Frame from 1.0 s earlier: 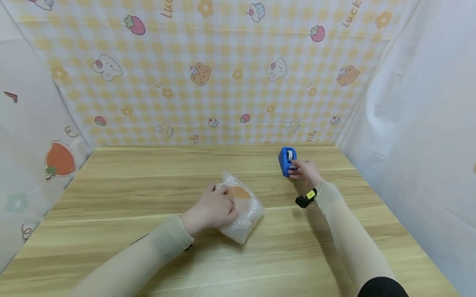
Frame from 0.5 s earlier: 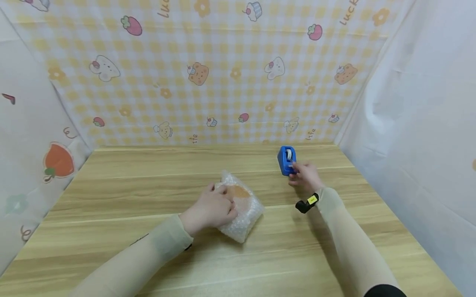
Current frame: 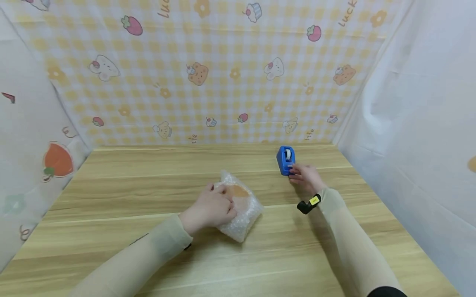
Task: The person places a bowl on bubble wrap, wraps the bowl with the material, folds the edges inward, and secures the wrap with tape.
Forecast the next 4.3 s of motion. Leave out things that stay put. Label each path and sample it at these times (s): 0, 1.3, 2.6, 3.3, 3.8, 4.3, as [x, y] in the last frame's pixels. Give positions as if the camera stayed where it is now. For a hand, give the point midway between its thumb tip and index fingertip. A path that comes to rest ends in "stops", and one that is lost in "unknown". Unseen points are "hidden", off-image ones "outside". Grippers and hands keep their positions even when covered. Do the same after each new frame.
strip of clear tape: [291, 167] [292, 172] [293, 175] [246, 184] [231, 190] [229, 181]
left hand: [232, 211] [231, 210] [231, 210] [230, 214] [223, 203] [222, 189]
right hand: [291, 167] [290, 173] [290, 178] [247, 172] [231, 180] [229, 185]

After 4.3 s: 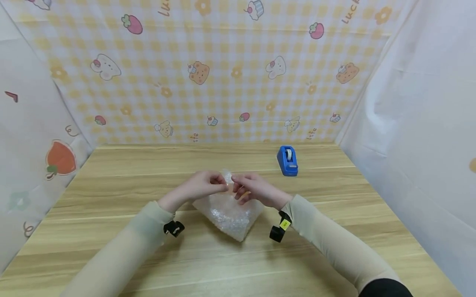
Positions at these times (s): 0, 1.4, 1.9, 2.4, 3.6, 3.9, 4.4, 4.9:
strip of clear tape: [230, 181] [232, 179] [234, 185] [235, 195] hidden hidden [235, 198] [235, 199]
left hand: [223, 190] [222, 181] [225, 190] [227, 197] [226, 196] [224, 198] [231, 209] [226, 212]
right hand: [230, 186] [236, 179] [236, 190] [237, 195] [233, 196] [239, 196] [242, 198] [244, 198]

